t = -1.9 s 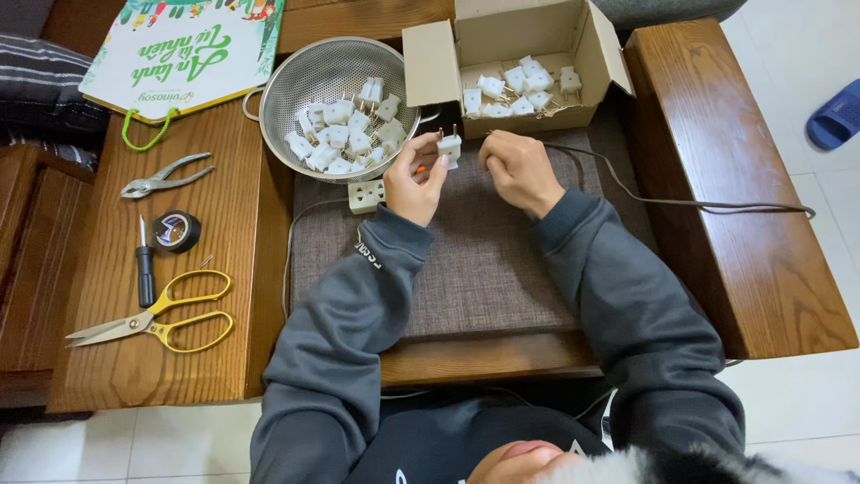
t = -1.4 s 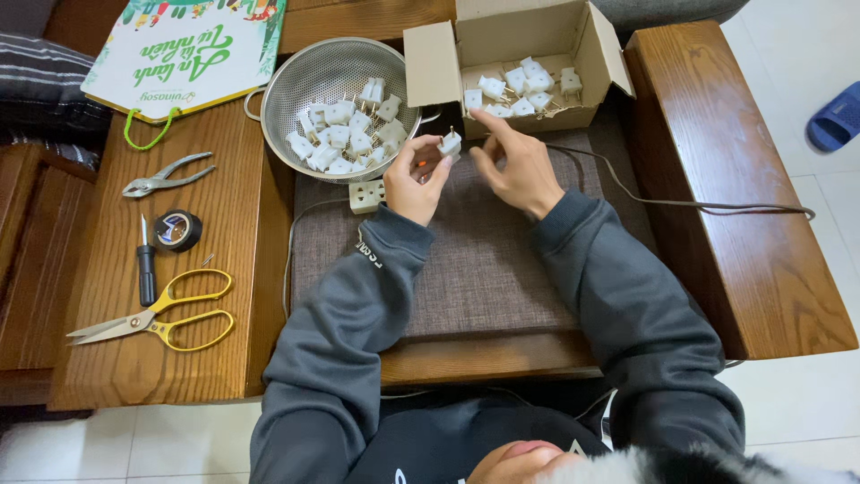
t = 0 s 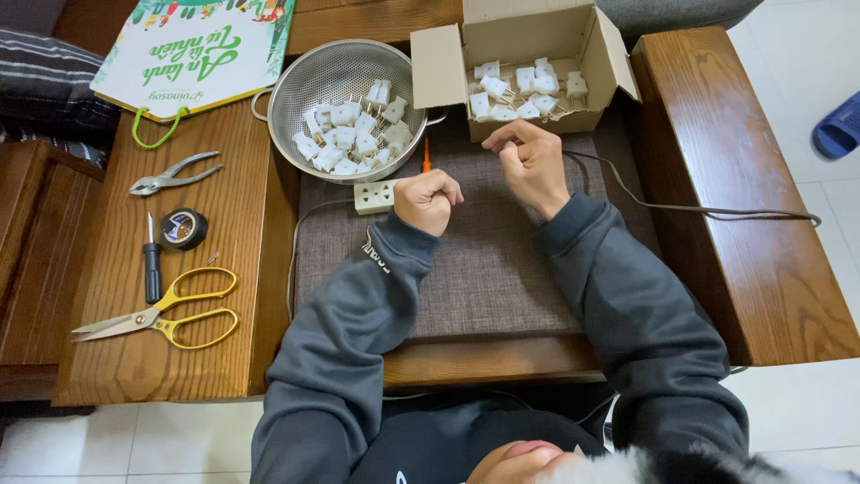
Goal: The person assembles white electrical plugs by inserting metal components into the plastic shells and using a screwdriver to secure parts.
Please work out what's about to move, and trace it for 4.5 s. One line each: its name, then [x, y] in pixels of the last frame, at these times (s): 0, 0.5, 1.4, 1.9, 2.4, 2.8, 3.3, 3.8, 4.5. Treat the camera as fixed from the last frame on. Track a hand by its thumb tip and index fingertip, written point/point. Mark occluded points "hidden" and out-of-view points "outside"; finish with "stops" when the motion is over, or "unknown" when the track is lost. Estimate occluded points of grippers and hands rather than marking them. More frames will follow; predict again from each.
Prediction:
left hand: [442, 181]/[454, 206] [442, 180]/[454, 207] [446, 170]/[466, 192] [453, 168]/[469, 195] [447, 179]/[467, 189] [448, 177]/[460, 201] [453, 176]/[460, 205] [446, 136]/[455, 160] [350, 154]/[340, 125]
right hand: [505, 142]/[503, 175] [518, 138]/[485, 131] [514, 146]/[519, 177] [508, 147]/[510, 173] [509, 150]/[509, 175] [510, 151]/[507, 176] [507, 154]/[502, 176] [491, 175]/[482, 179] [482, 180]/[478, 183]

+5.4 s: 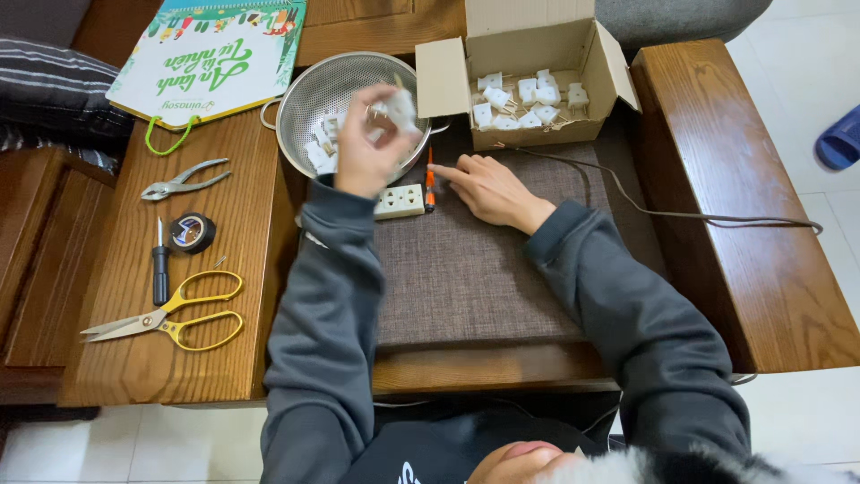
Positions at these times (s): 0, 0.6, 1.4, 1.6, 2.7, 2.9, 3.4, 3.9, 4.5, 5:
white two-pin plug: [398, 108] [446, 144] [421, 136] [425, 137] [420, 135] [419, 135] [419, 134] [421, 135] [427, 133] [428, 133]
orange screwdriver: [430, 181] [446, 163] [472, 131] [496, 119] [490, 127] [489, 128] [489, 130] [492, 135] [482, 146] [483, 145]
left hand: [419, 133]/[396, 93] [451, 154]/[444, 123] [412, 146]/[422, 126] [416, 147]/[425, 134] [412, 144]/[416, 132] [410, 145]/[414, 126] [413, 145]/[412, 119] [415, 146]/[412, 129] [422, 144]/[413, 126] [425, 146]/[422, 135]
right hand: [451, 185]/[429, 165] [454, 203]/[466, 189] [497, 139]/[486, 128] [513, 125]/[500, 114] [507, 129]/[499, 121] [505, 131]/[497, 123] [506, 132]/[497, 123] [514, 129]/[509, 132] [501, 143]/[493, 140] [501, 142]/[494, 138]

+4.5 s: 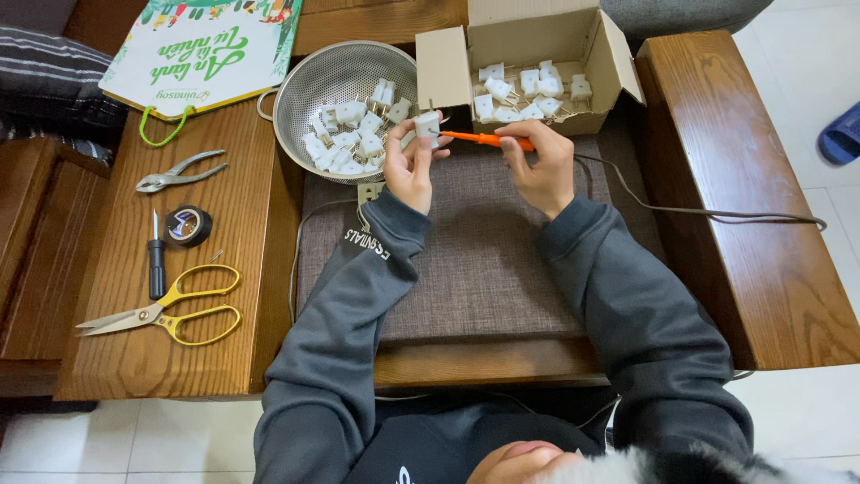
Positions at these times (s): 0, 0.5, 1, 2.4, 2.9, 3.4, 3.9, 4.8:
white two-pin plug: [427, 125] [429, 125] [427, 125] [430, 124] [429, 123] [422, 123] [352, 95] hidden
left hand: [423, 136]/[413, 117] [425, 138]/[423, 127] [426, 137]/[422, 127] [438, 138]/[426, 129] [436, 137]/[425, 129] [417, 126]/[420, 124] [359, 100]/[349, 89] [353, 134]/[353, 118]

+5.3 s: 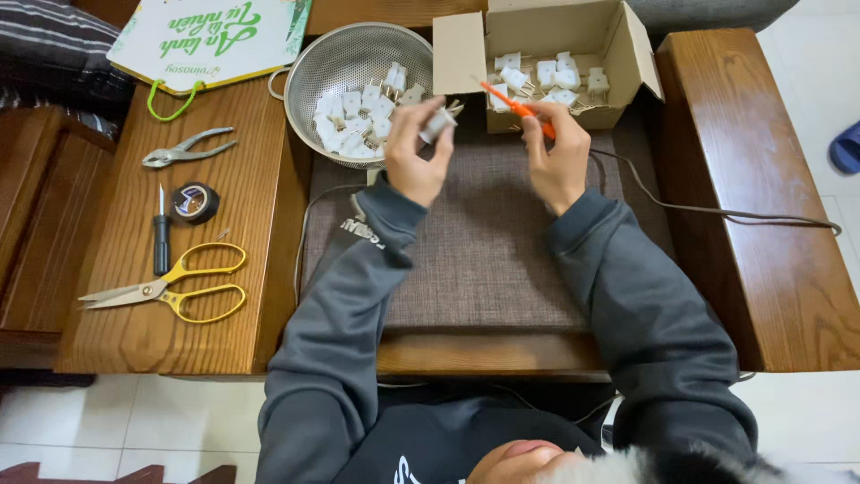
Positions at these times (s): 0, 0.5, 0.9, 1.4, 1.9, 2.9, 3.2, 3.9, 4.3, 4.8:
orange screwdriver: [515, 106] [510, 113] [510, 114] [507, 120] [505, 126] [498, 132] [499, 134] [502, 133] [506, 128] [512, 132]
left hand: [446, 124]/[439, 100] [454, 139]/[443, 113] [441, 132]/[428, 102] [441, 130]/[430, 101] [435, 129]/[423, 98] [447, 133]/[436, 106] [452, 137]/[432, 108] [453, 131]/[441, 111] [455, 133]/[443, 112] [456, 141]/[444, 118]
right hand: [525, 115]/[523, 106] [522, 121]/[521, 111] [519, 122]/[520, 113] [528, 120]/[520, 116] [521, 127]/[519, 122] [508, 135]/[510, 127] [515, 132]/[510, 132] [520, 127]/[511, 130] [516, 127]/[515, 118] [539, 121]/[526, 116]

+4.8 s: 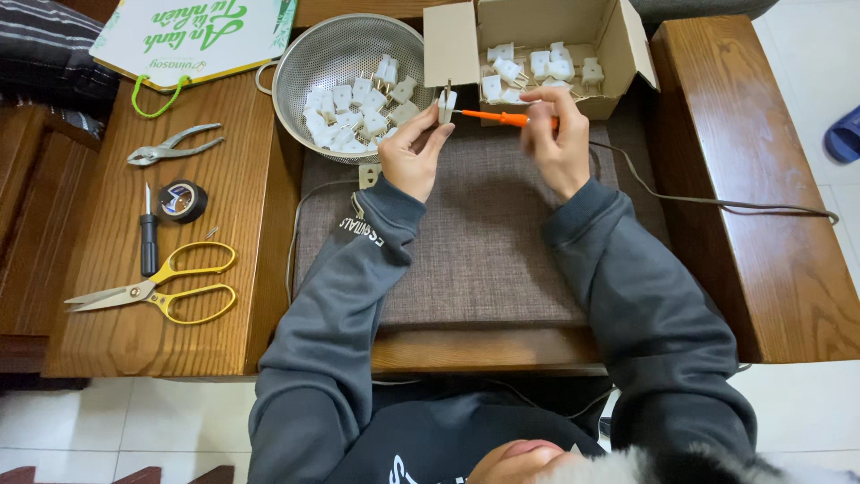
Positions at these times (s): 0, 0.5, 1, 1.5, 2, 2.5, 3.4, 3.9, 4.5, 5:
white two-pin plug: [446, 105] [449, 107] [472, 128] [476, 162] [474, 170] [478, 168] [468, 171] [461, 150] stops
orange screwdriver: [508, 118] [511, 119] [532, 122] [529, 134] [514, 121] [491, 151] [481, 145] stops
left hand: [451, 128]/[438, 105] [452, 130]/[439, 107] [474, 147]/[469, 124] [477, 172]/[486, 140] [454, 163]/[468, 140] [479, 179]/[481, 159] [472, 179]/[472, 167] [467, 179]/[475, 164] [471, 175]/[474, 169] [472, 178]/[473, 173]
right hand: [537, 107]/[523, 101] [535, 104]/[534, 95] [557, 94]/[558, 86] [547, 103]/[545, 102] [525, 106]/[527, 110] [503, 144]/[505, 135] [499, 169]/[493, 160] [493, 168]/[493, 159] [484, 174]/[485, 167] [484, 176]/[486, 170]

